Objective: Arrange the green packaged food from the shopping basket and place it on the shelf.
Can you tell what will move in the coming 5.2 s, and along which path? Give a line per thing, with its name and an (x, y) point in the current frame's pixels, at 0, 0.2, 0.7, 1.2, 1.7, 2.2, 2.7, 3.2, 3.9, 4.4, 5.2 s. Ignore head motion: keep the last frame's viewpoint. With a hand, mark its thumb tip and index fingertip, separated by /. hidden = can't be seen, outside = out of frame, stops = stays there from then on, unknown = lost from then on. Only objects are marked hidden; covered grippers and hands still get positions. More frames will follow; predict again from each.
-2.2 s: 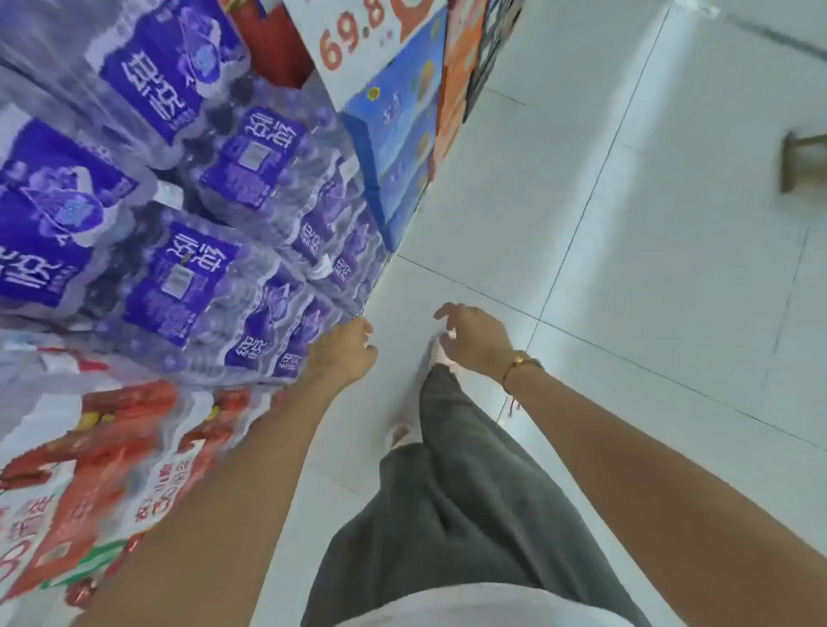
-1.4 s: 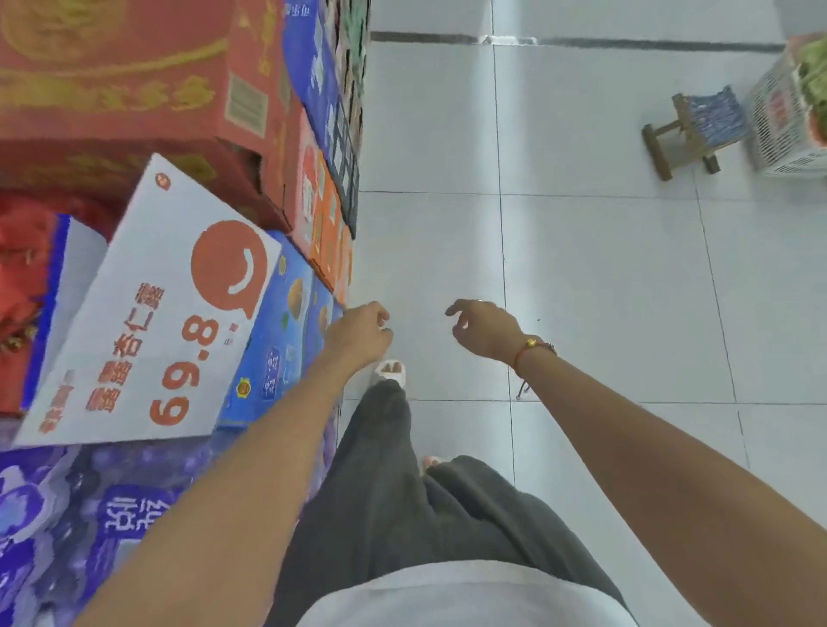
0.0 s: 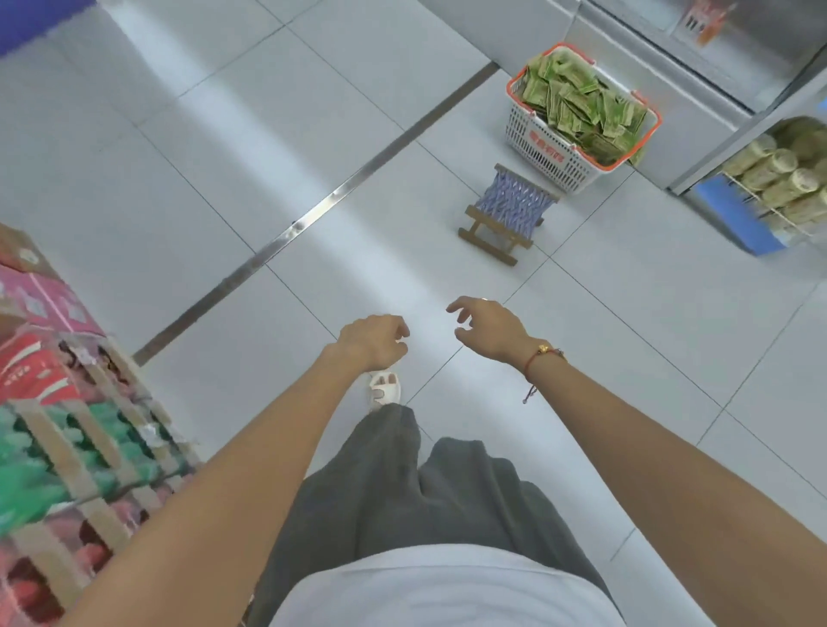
green sunflower seed packet: hidden hidden hidden hidden (581, 71) (581, 71) (581, 71) (580, 75) (591, 44) (583, 45) (572, 60)
green sunflower seed packet: hidden hidden hidden hidden hidden hidden (609, 103) (609, 103) (609, 103) (612, 109) (611, 29)
left hand: (399, 343)/(406, 331) (411, 249)/(417, 243) (494, 60)/(497, 59) outside outside outside/(616, 6) (572, 71)/(576, 62) (570, 64)/(572, 46) (589, 41)/(591, 41) (583, 44)/(583, 44) (569, 66)/(575, 62)
right hand: (462, 329)/(448, 310) (469, 243)/(461, 227) (543, 85)/(535, 80) outside outside (659, 24)/(652, 33) (581, 73)/(583, 73) (579, 73)/(584, 70) (601, 51)/(599, 52) (599, 105)/(615, 118) (616, 31)/(618, 27)

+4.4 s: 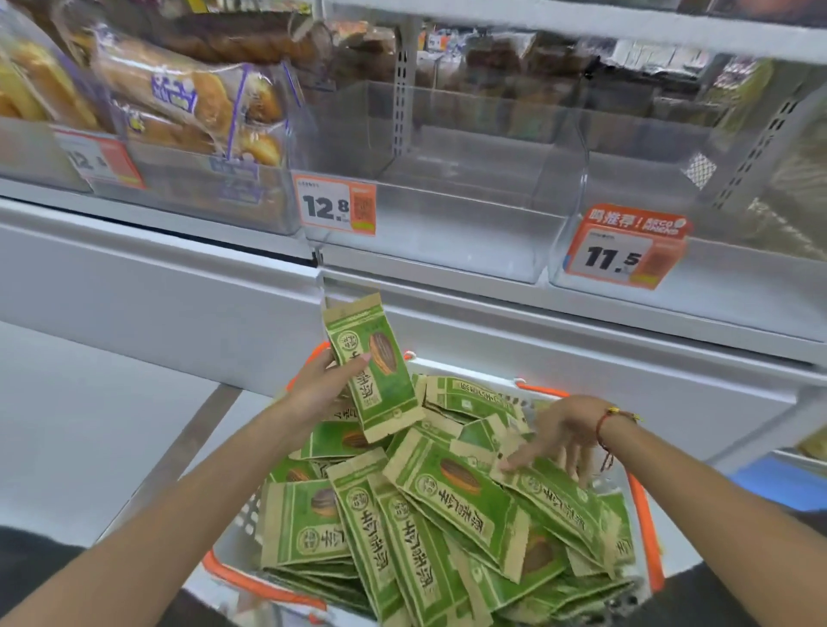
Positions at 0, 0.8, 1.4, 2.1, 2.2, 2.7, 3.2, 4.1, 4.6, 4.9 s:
green sunflower seed packet: (373, 367) (363, 417) (356, 406) (348, 398) (352, 396) hidden hidden hidden hidden hidden
green sunflower seed packet: (558, 499) (438, 329) (445, 422) (378, 373) (379, 370) (393, 353) (360, 366) (388, 336) (379, 220) (377, 86)
green sunflower seed packet: (459, 498) (459, 498) (459, 498) (459, 498) (459, 498) (459, 498) (482, 505) (423, 372) (394, 300) (379, 143)
left hand: (372, 355)/(375, 353) (365, 422)/(375, 402) (337, 415)/(335, 396) (319, 347)/(342, 362) (320, 348)/(341, 358) (396, 336)/(393, 340) (357, 349)/(349, 349) (428, 371)/(412, 341) (372, 316)/(378, 258) (333, 191)/(347, 90)
right hand: (498, 470)/(535, 454) (445, 313)/(441, 299) (474, 405)/(470, 396) (400, 391)/(405, 348) (390, 378)/(405, 350) (393, 363)/(405, 330) (493, 534)/(486, 461) (412, 333)/(418, 269) (381, 334)/(391, 254) (396, 191)/(415, 106)

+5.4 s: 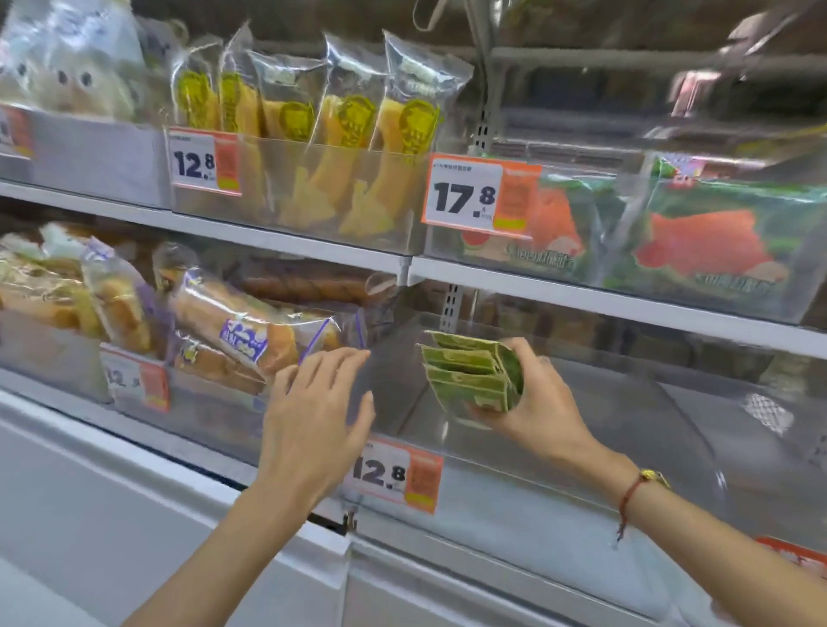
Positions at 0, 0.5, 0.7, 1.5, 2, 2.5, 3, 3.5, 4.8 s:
green sunflower seed packet: (468, 385) (434, 370) (435, 369) (432, 364) (431, 361) (432, 363) (436, 369) stops
left hand: (368, 395)/(361, 360) (366, 389)/(358, 359) (367, 391)/(358, 360) (366, 390)/(357, 358) (366, 390)/(357, 358) (366, 391)/(358, 359) (416, 437)/(419, 409) outside outside
right hand: (460, 412)/(483, 353) (426, 374)/(465, 351) (423, 373)/(457, 351) (423, 376)/(455, 356) (435, 374)/(447, 359) (441, 366)/(459, 358) (479, 423)/(470, 405) outside outside

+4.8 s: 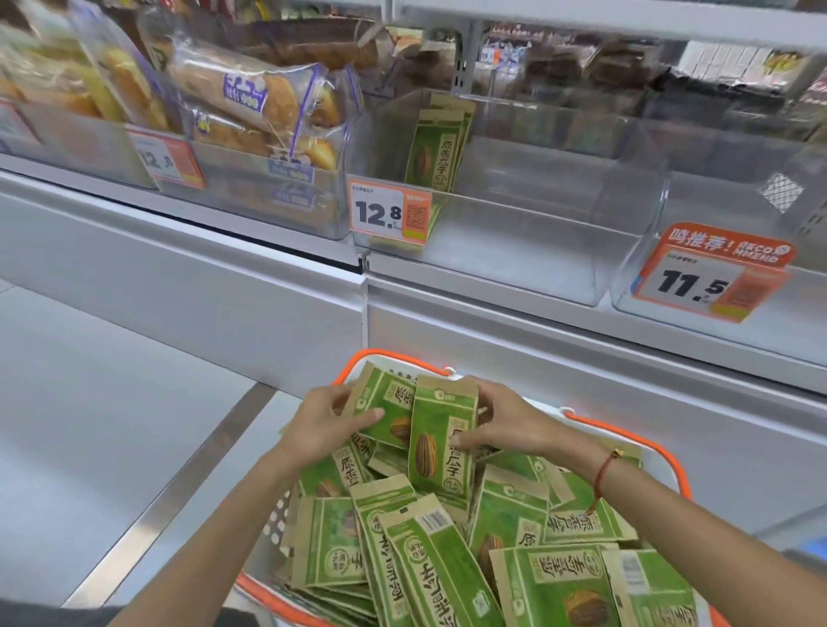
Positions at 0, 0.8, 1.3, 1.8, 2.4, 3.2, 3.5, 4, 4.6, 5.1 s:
green sunflower seed packet: (385, 406) (359, 363) outside hidden hidden hidden hidden hidden hidden hidden
green sunflower seed packet: (443, 437) (404, 386) (429, 127) (410, 170) (398, 182) (406, 196) (427, 168) (425, 170) (426, 161) (425, 163)
left hand: (383, 415)/(377, 398) (360, 304)/(399, 320) (441, 107)/(437, 28) (411, 152)/(425, 99) (401, 169)/(419, 126) (403, 168)/(437, 99) (420, 153)/(440, 88) (425, 171)/(448, 92) (402, 166)/(426, 94) (395, 164)/(422, 103)
right hand: (449, 442)/(441, 398) (419, 371)/(430, 348) (463, 109)/(478, 31) (419, 163)/(435, 138) (436, 199)/(443, 216) (456, 159)/(443, 159) (431, 178)/(454, 132) (417, 180)/(446, 137) (430, 169)/(449, 135) (437, 177)/(448, 148)

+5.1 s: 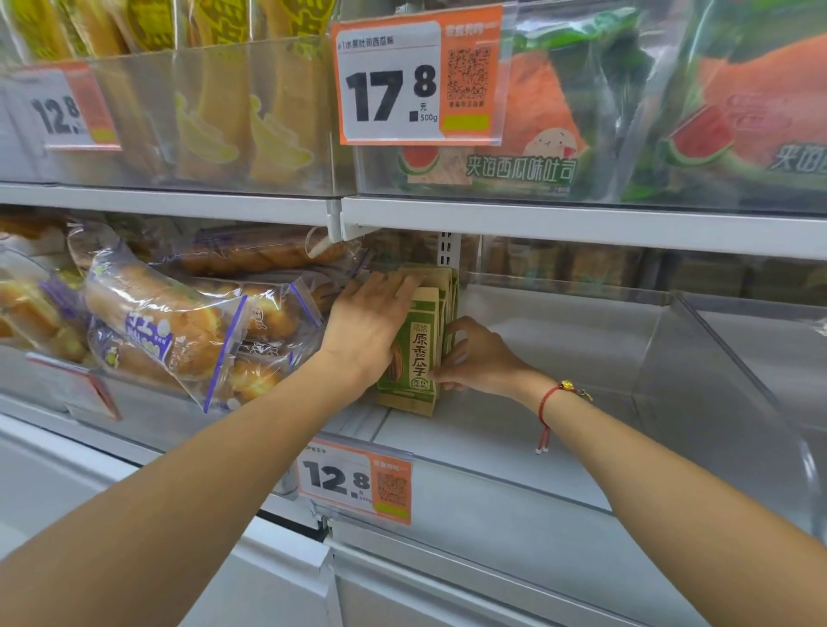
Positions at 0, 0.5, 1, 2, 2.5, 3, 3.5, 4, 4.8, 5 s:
green sunflower seed packet: (411, 352) (411, 350) (407, 354) (399, 355) (385, 415) stops
left hand: (372, 363)/(400, 293) (383, 350)/(400, 304) (396, 377)/(420, 327) (300, 441)/(276, 361) (290, 469)/(256, 379) outside outside outside outside outside
right hand: (426, 375)/(437, 333) (420, 373)/(436, 332) (424, 377)/(435, 334) (410, 373)/(426, 338) (440, 391)/(445, 352) outside outside outside outside outside

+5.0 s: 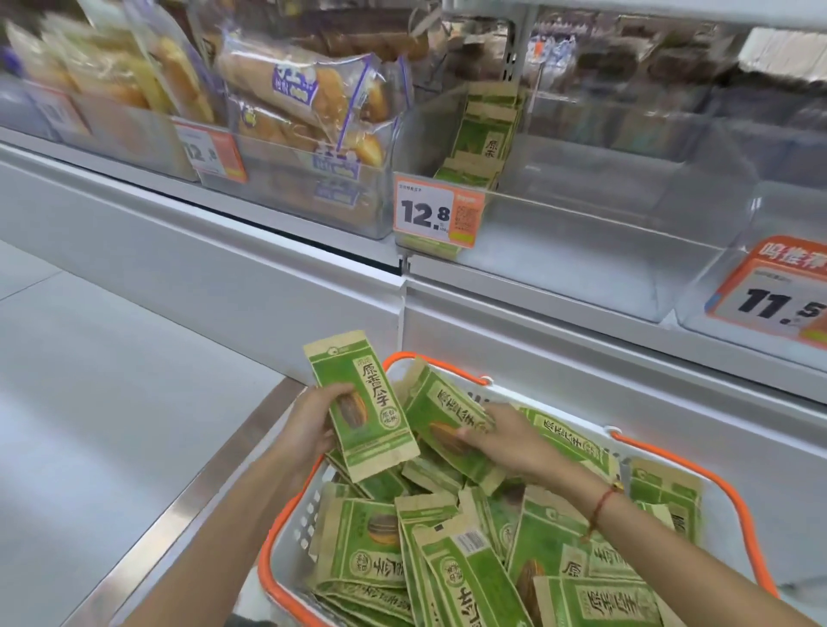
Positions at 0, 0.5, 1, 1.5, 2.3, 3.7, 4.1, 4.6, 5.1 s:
green sunflower seed packet: (360, 405) (420, 439) (416, 436) (413, 433) hidden hidden hidden hidden hidden
green sunflower seed packet: (452, 427) (437, 424) (408, 426) (421, 426) outside hidden hidden hidden hidden
green sunflower seed packet: (566, 443) (566, 443) (543, 439) (480, 417) (521, 53) (467, 153) stops
left hand: (357, 387)/(368, 384) (432, 370)/(417, 372) (404, 402)/(399, 404) (423, 387)/(431, 401) (502, 110)/(503, 41) (447, 183)/(483, 75) (442, 182)/(476, 84) (443, 175)/(475, 89) (448, 164)/(460, 97)
right hand: (451, 429)/(453, 429) (456, 411)/(450, 380) (540, 448)/(539, 441) (490, 389)/(474, 395) (510, 106)/(543, 36) (463, 184)/(474, 160) (485, 195)/(455, 180) (459, 181)/(462, 169) (462, 176)/(472, 169)

